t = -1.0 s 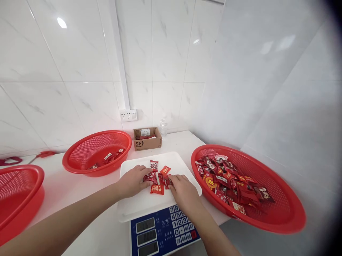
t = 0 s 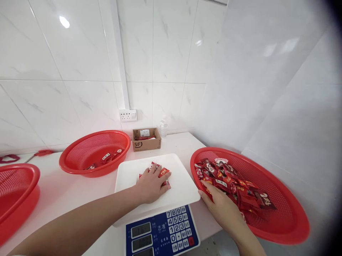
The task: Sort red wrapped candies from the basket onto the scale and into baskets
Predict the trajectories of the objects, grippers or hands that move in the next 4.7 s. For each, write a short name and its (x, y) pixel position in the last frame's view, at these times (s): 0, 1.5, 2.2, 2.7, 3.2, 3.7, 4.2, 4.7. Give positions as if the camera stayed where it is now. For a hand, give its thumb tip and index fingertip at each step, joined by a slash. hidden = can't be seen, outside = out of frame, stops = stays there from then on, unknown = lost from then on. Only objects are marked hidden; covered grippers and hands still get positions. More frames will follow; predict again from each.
red plastic basket: (96, 153) (55, 194) outside outside outside stops
red plastic basket: (14, 197) (14, 197) (69, 160) (83, 156) (83, 156) (97, 155) (99, 152) (98, 152)
bunch of red wrapped candies: (160, 175) (152, 182) stops
left hand: (171, 186)/(170, 173) (9, 193)/(10, 180) (29, 184)/(61, 174) (55, 212)/(63, 182) (69, 184)/(71, 170) (99, 179)/(106, 167) (95, 177)/(110, 162) (121, 169)/(122, 160)

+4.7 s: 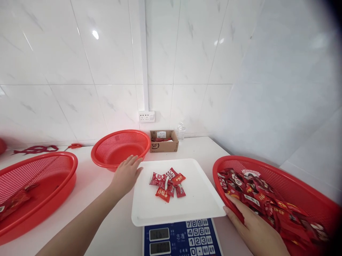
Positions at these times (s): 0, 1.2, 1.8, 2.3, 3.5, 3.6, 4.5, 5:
bunch of red wrapped candies: (168, 184) (168, 184) (172, 182) (177, 177) (172, 182) (171, 180) (176, 180) (171, 179)
left hand: (140, 167)/(141, 159) (160, 167)/(158, 153) (162, 182)/(163, 165) (190, 187)/(181, 169) (174, 190)/(181, 171) (176, 183)/(173, 165) (182, 187)/(183, 173) (183, 187)/(176, 171)
right hand: (227, 206)/(226, 196) (229, 206)/(226, 196) (229, 206)/(226, 196) (229, 206)/(226, 196) (235, 207)/(231, 198) stops

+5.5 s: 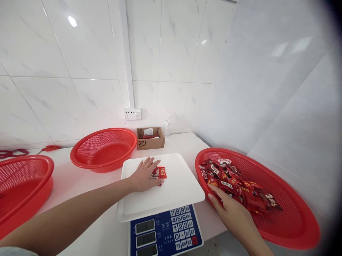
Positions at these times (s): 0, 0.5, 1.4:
left hand: (163, 180)/(159, 161) (166, 181)/(165, 172) (164, 176)/(164, 172)

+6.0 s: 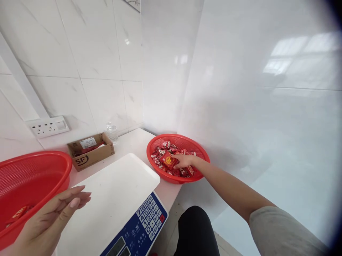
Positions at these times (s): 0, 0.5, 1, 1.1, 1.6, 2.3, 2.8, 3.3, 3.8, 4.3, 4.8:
handful of dark red wrapped candies: hidden hidden hidden (182, 154) (155, 151) (107, 194) (100, 203) (101, 201) (101, 201) (99, 204) (101, 198)
red and cream patterned candy packet: hidden hidden hidden hidden (157, 163) (122, 196) (120, 195) (120, 195) (120, 195) (120, 195) (121, 199)
small red and white candy packet: hidden hidden hidden hidden hidden hidden hidden hidden hidden (113, 194) (109, 213)
right hand: (173, 169)/(170, 155) (184, 179)/(173, 157) (177, 159)/(179, 158) (177, 155)/(180, 155) (149, 153)/(152, 154) (123, 200)/(112, 187) (129, 176)/(121, 170) (177, 164)/(177, 161) (176, 157)/(178, 156) (112, 202)/(105, 189) (117, 204)/(110, 197)

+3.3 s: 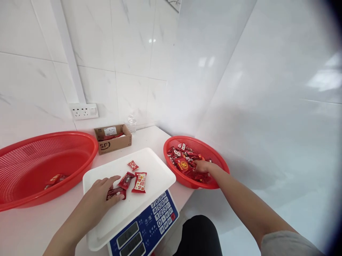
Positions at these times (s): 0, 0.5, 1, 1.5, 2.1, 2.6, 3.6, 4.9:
handful of dark red wrapped candies: (122, 184) (122, 184) (119, 187) (123, 181) (122, 177) (124, 177) (133, 176) (137, 168)
red and cream patterned candy packet: (140, 182) (140, 182) (140, 182) (141, 187) (140, 190) (138, 182) (140, 195) (140, 195)
small red and white candy packet: hidden hidden (131, 182) (124, 198) (120, 192) (120, 192) hidden (147, 179)
left hand: (120, 191)/(120, 177) (120, 189)/(120, 178) (114, 183)/(114, 176) (122, 190)/(127, 180) (117, 185)/(117, 171) (121, 186)/(122, 172) (143, 184)/(136, 160) (150, 182)/(149, 170)
right hand: (191, 167)/(192, 164) (193, 160)/(194, 159) (135, 187)/(129, 174) (137, 190)/(131, 183) (137, 188)/(134, 171) (139, 179)/(134, 171) (186, 175)/(183, 171) (187, 179)/(181, 172)

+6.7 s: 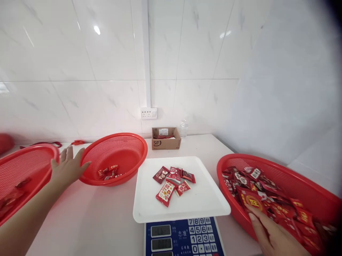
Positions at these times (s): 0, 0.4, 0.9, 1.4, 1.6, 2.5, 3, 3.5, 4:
red and cream patterned candy packet: (166, 193) (167, 192) (177, 190) (185, 197) (182, 193) (178, 185) (180, 194) (178, 189) (176, 193)
left hand: (92, 156)/(85, 149) (164, 195)/(164, 185) (175, 196)/(177, 184) (185, 201)/(185, 186) (181, 193)/(182, 190) (178, 187)/(180, 183) (179, 188)/(182, 190) (174, 180)/(177, 189) (180, 192)/(180, 199)
right hand: (252, 221)/(247, 206) (252, 217)/(246, 208) (251, 213)/(247, 204) (187, 194)/(185, 203) (183, 189)/(180, 198) (180, 188)/(176, 182) (183, 192)/(181, 197) (184, 189)/(179, 191) (178, 194)/(175, 200)

